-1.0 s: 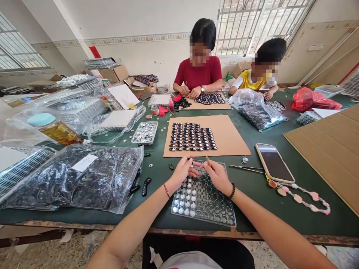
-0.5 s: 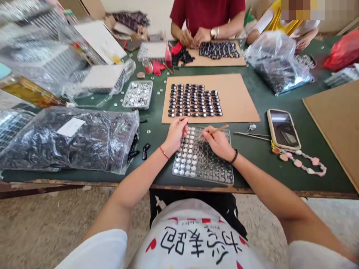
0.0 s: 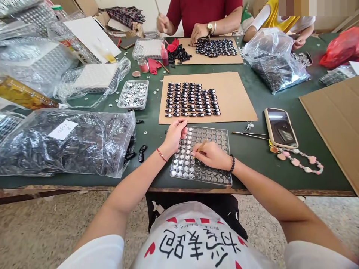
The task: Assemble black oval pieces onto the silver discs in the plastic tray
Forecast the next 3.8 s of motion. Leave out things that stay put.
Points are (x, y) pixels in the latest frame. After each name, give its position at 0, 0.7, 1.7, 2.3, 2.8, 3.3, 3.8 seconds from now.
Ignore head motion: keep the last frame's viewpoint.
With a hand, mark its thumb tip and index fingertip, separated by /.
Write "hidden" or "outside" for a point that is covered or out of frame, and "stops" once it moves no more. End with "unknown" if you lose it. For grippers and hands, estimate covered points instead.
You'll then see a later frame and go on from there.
thin wooden stick tool: (200, 146) (225, 132) (213, 137) (230, 128) (243, 119) (222, 126) (225, 134)
left hand: (189, 122)/(188, 123) (205, 138)/(204, 139) (198, 133)/(194, 135) (201, 131)/(202, 127) (175, 109)/(177, 110) (184, 117)/(184, 121) (204, 142)/(204, 136)
right hand: (193, 153)/(196, 158) (211, 131)/(208, 134) (205, 137)/(202, 137) (217, 127)/(213, 130) (233, 116)/(225, 121) (221, 124)/(213, 128) (215, 133)/(209, 136)

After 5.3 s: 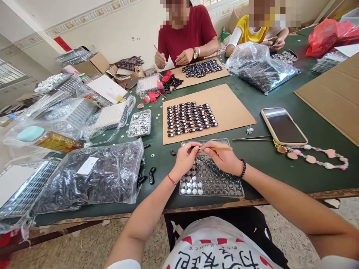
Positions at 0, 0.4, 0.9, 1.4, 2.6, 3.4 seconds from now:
thin wooden stick tool: (216, 149) (225, 132) (205, 142) (204, 141) (215, 129) (203, 92)
black oval piece: (190, 150) (188, 148) (199, 150) (200, 148) hidden hidden
black oval piece: (173, 152) (173, 152) (173, 152) (173, 152) (172, 150) (181, 153)
left hand: (200, 147)/(202, 145) (197, 144)/(199, 143) (202, 147)/(204, 143) (202, 148)/(203, 143) (177, 153)/(174, 151) (186, 152)/(189, 149)
right hand: (207, 149)/(203, 151) (220, 131)/(221, 143) (203, 149)/(201, 150) (205, 149)/(203, 148) (211, 137)/(209, 136) (204, 102)/(204, 102)

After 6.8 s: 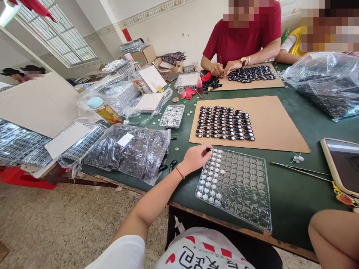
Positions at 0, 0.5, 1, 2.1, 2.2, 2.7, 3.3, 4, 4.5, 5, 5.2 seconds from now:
thin wooden stick tool: hidden hidden (289, 105) (257, 146) (255, 146) (266, 154) (251, 160) (241, 157) (250, 154) (258, 152) (261, 151)
black oval piece: (206, 152) (206, 152) (200, 142) (223, 159) (221, 159) (224, 162) (219, 155) (217, 153) (217, 154) (221, 154) (222, 156)
left hand: (210, 153)/(213, 150) (210, 153)/(212, 150) (205, 144)/(205, 141) (234, 163)/(232, 159) (233, 164)/(231, 161) (235, 167)/(233, 166) (229, 157)/(230, 156) (227, 154)/(225, 156) (228, 154)/(226, 158) (230, 157)/(230, 152) (231, 159)/(230, 154)

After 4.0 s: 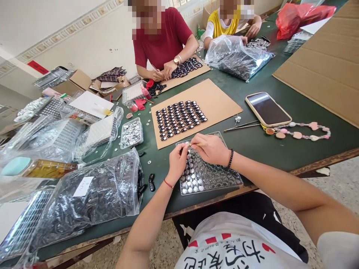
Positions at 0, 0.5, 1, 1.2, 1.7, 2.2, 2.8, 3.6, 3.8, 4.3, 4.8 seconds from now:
thin wooden stick tool: (197, 144) (203, 138) (205, 134) (206, 133) (207, 132) (206, 135) (206, 133) (203, 143) (204, 143) (203, 145) (203, 147)
black oval piece: (182, 150) (182, 152) (185, 149) (186, 150) (186, 150) (185, 151) (161, 142) (186, 149) stops
left hand: (188, 147)/(190, 149) (189, 147)/(191, 150) (191, 148)/(191, 143) (193, 149)/(192, 145) (193, 150)/(193, 147) (192, 149)/(192, 145) (157, 136)/(160, 139) (193, 151)/(190, 145) stops
right hand: (193, 147)/(193, 147) (196, 140)/(196, 141) (197, 137)/(197, 142) (197, 136)/(197, 141) (199, 134)/(198, 140) (197, 138)/(198, 144) (203, 133)/(201, 138) (195, 145)/(194, 149) (195, 147)/(193, 150) stops

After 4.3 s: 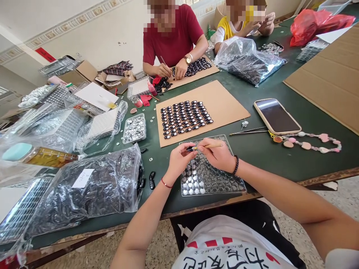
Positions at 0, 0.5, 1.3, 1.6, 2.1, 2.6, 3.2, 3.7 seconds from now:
thin wooden stick tool: (209, 146) (208, 148) (198, 137) (197, 138) (189, 85) (196, 87) (213, 132) (215, 135)
left hand: (197, 152)/(195, 145) (196, 151)/(195, 145) (192, 146)/(193, 142) (191, 147)/(193, 141) (182, 144)/(184, 142) (182, 146)/(184, 143) (152, 160)/(154, 154) (137, 141)/(139, 137)
right hand: (201, 148)/(199, 151) (199, 149)/(198, 152) (195, 147)/(195, 146) (195, 151)/(193, 149) (190, 98)/(190, 97) (194, 96)/(194, 97) (215, 136)/(217, 139) (216, 137)/(217, 140)

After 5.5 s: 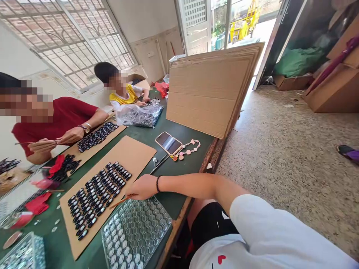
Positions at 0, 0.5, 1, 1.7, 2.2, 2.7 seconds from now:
thin wooden stick tool: (119, 203) (120, 203) (128, 203) (135, 204) stops
right hand: (130, 198)/(131, 197) (128, 199)/(131, 199) (134, 202)/(138, 201) (140, 203)/(140, 204) stops

